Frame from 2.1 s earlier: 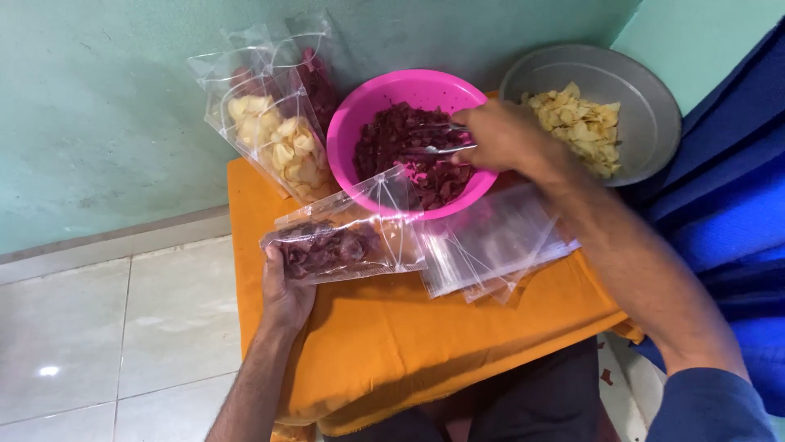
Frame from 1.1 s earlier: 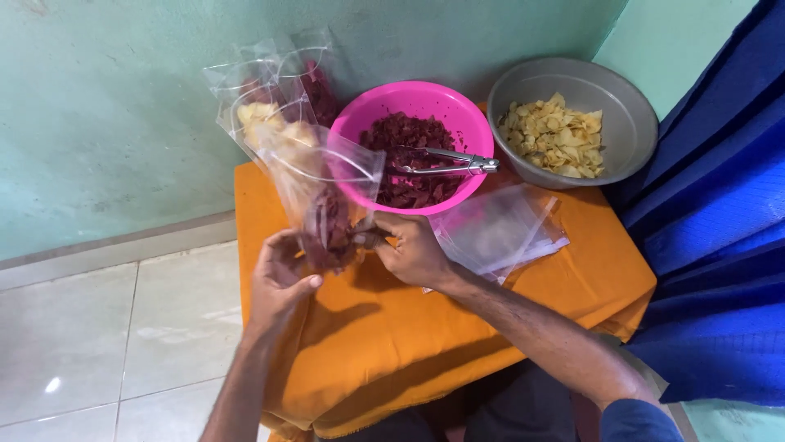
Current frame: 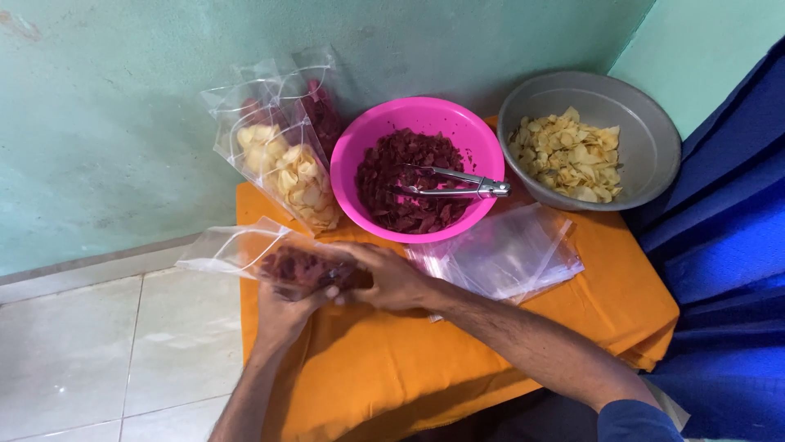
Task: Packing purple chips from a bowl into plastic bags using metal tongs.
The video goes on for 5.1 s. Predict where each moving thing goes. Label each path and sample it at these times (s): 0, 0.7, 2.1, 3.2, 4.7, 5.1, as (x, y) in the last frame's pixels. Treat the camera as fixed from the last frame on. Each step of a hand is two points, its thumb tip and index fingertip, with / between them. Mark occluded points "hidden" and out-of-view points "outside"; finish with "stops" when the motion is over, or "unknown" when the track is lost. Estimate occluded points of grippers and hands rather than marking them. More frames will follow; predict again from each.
clear plastic bag of purple chips: (280, 259) (286, 260) (296, 268) (296, 261) (290, 271) (306, 256)
left hand: (344, 291)/(321, 268) (354, 279)/(331, 266) (345, 282)/(336, 273) (342, 275)/(322, 230) (356, 277)/(336, 249) (352, 293)/(318, 244)
right hand: (337, 302)/(322, 244) (341, 278)/(336, 228) (340, 301)/(333, 247) (344, 283)/(337, 241) (341, 284)/(331, 237) (342, 282)/(338, 244)

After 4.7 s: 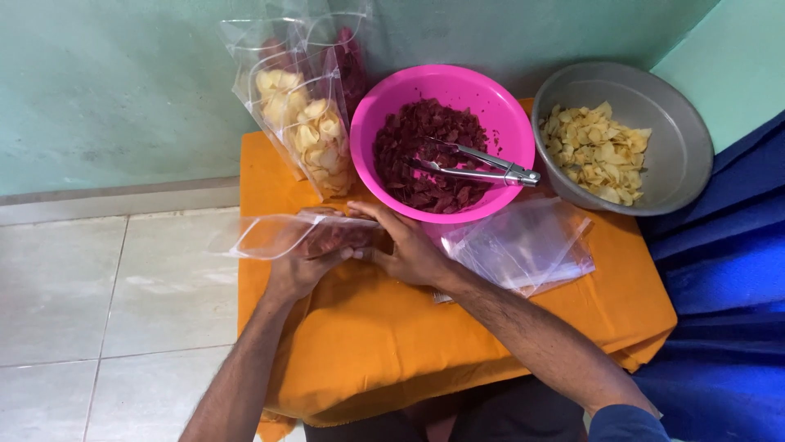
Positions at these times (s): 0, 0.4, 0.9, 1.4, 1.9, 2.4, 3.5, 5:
clear plastic bag of purple chips: (300, 237) (318, 223) (292, 211) (293, 213) (285, 228) (314, 247) (302, 242) (295, 235)
left hand: (369, 252)/(350, 220) (363, 268)/(332, 212) (337, 240)/(318, 205) (338, 244)/(325, 231) (352, 264)/(334, 224) (359, 275)/(340, 206) (353, 264)/(332, 211) (348, 255)/(340, 212)
right hand: (352, 257)/(348, 207) (354, 256)/(354, 215) (355, 245)/(363, 189) (346, 261)/(349, 200) (350, 273)/(347, 214) (353, 259)/(352, 220) (351, 265)/(348, 219) (351, 269)/(349, 214)

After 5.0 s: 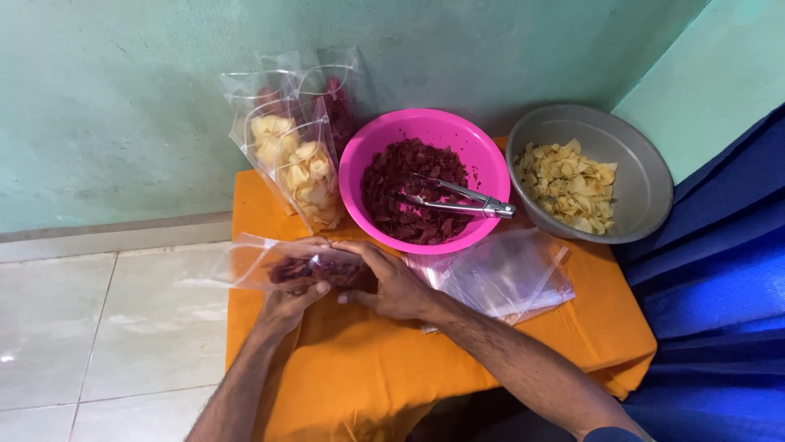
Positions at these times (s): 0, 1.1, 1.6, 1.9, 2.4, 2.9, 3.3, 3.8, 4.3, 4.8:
clear plastic bag of purple chips: (285, 266) (298, 245) (304, 248) (308, 241) (301, 228) (289, 249) (287, 257) (284, 244) (309, 231) (362, 235)
left hand: (336, 286)/(328, 244) (345, 288)/(326, 249) (334, 274)/(320, 249) (348, 273)/(339, 262) (346, 267)/(300, 226) (364, 268)/(340, 241) (338, 264)/(334, 249) (342, 276)/(339, 257) (336, 272)/(310, 242) (339, 296)/(318, 239)
right hand: (338, 299)/(336, 246) (346, 283)/(349, 235) (344, 290)/(345, 249) (338, 282)/(341, 237) (352, 258)/(355, 218) (350, 268)/(336, 226) (346, 274)/(344, 217) (347, 268)/(343, 234) (340, 281)/(343, 259) (338, 300)/(334, 292)

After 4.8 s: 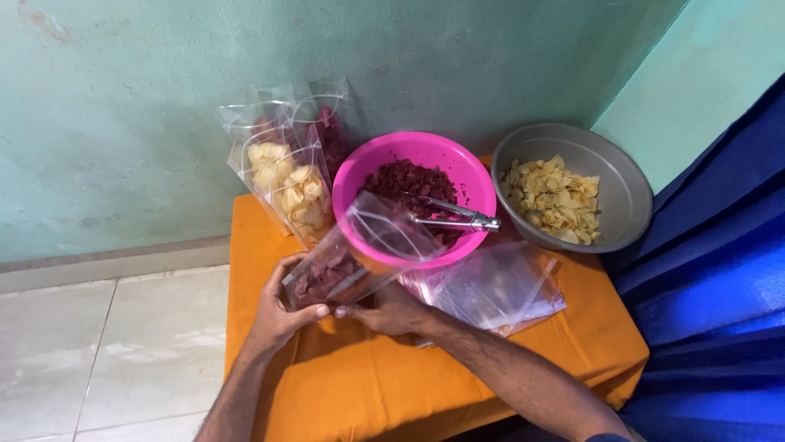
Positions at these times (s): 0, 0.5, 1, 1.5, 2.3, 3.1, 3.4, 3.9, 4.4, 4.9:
metal tongs: (451, 216) (451, 216) (441, 175) (433, 192) (456, 193) (418, 214) (468, 172) (422, 188) (435, 188) (453, 180)
clear plastic bag of purple chips: (356, 252) (279, 260) (344, 254) (334, 239) (333, 235) (335, 239) (323, 228) (307, 219) (311, 220) (321, 226)
left hand: (334, 312)/(314, 257) (318, 301)/(301, 269) (298, 283)/(281, 252) (284, 270)/(277, 238) (276, 258)/(279, 243) (286, 262)/(280, 248) (278, 273)/(263, 246) (276, 278)/(260, 243) (278, 271)/(261, 235) (293, 271)/(271, 242)
right hand: (333, 314)/(329, 308) (393, 247)/(386, 227) (458, 204)/(451, 171) (449, 203)/(446, 189) (479, 203)/(466, 187) (446, 223)/(427, 194) (485, 197)/(476, 166) (432, 206)/(426, 177) (456, 209)/(454, 191) (478, 196)/(464, 177)

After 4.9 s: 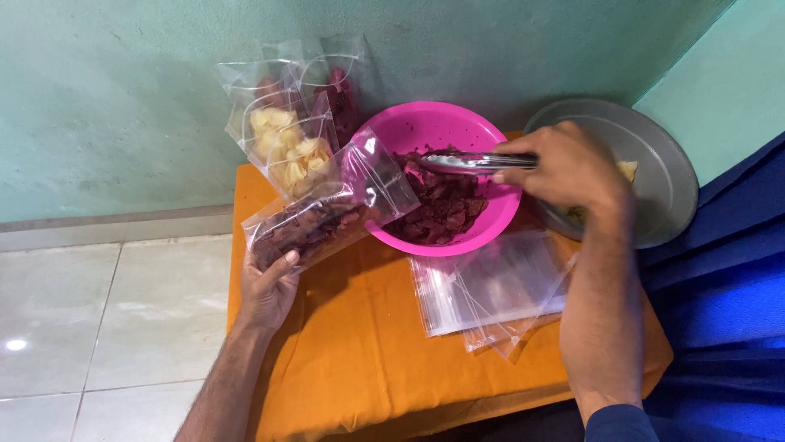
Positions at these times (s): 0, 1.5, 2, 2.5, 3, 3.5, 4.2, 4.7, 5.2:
metal tongs: (478, 163) (468, 189) (444, 206) (469, 177) (457, 177) (443, 173) (468, 174) (450, 180) (492, 164)
clear plastic bag of purple chips: (329, 206) (314, 223) (312, 219) (312, 220) (313, 203) (317, 203) (321, 209) (320, 208) (332, 213)
left hand: (298, 254)/(274, 221) (255, 252)/(271, 227) (253, 251)/(268, 222) (256, 253)/(267, 225) (266, 247)/(263, 213) (266, 249)/(263, 211) (272, 249)/(268, 212) (271, 244)/(266, 211) (290, 250)/(287, 215)
right hand: (506, 184)/(492, 160) (483, 218)/(464, 189) (458, 220)/(448, 195) (487, 198)/(488, 178) (474, 193)/(474, 181) (456, 198)/(459, 181) (492, 191)/(487, 170) (467, 200)/(466, 186) (518, 185)/(506, 151)

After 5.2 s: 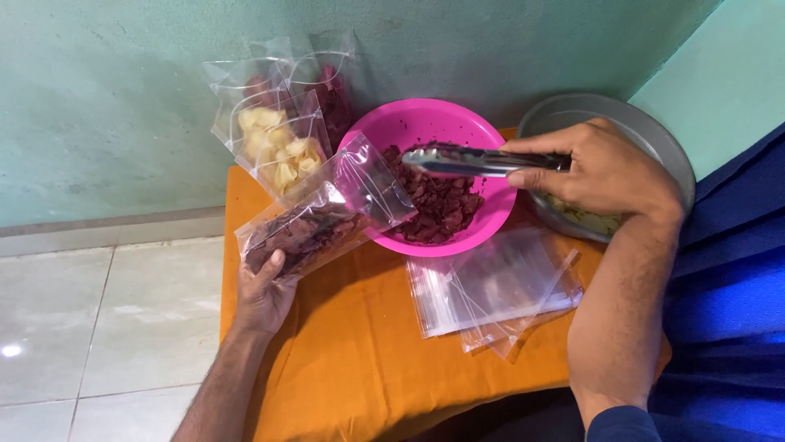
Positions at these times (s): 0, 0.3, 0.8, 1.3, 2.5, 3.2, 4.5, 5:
metal tongs: (486, 162) (465, 173) (424, 195) (478, 180) (415, 203) (462, 180) (492, 164) (457, 184)
clear plastic bag of purple chips: (324, 214) (326, 214) (335, 221) (317, 210) (342, 224) (270, 216) (337, 207) (341, 210)
left hand: (282, 253)/(278, 217) (282, 255)/(281, 219) (293, 252)/(285, 224) (267, 249)/(259, 224) (294, 252)/(287, 222) (239, 237)/(290, 250) (279, 242)/(290, 220) (280, 243)/(287, 228)
right hand: (512, 183)/(500, 148) (491, 191)/(479, 159) (452, 206)/(430, 177) (495, 201)/(494, 180) (448, 219)/(429, 196) (485, 202)/(480, 182) (516, 183)/(504, 155) (481, 193)/(464, 171)

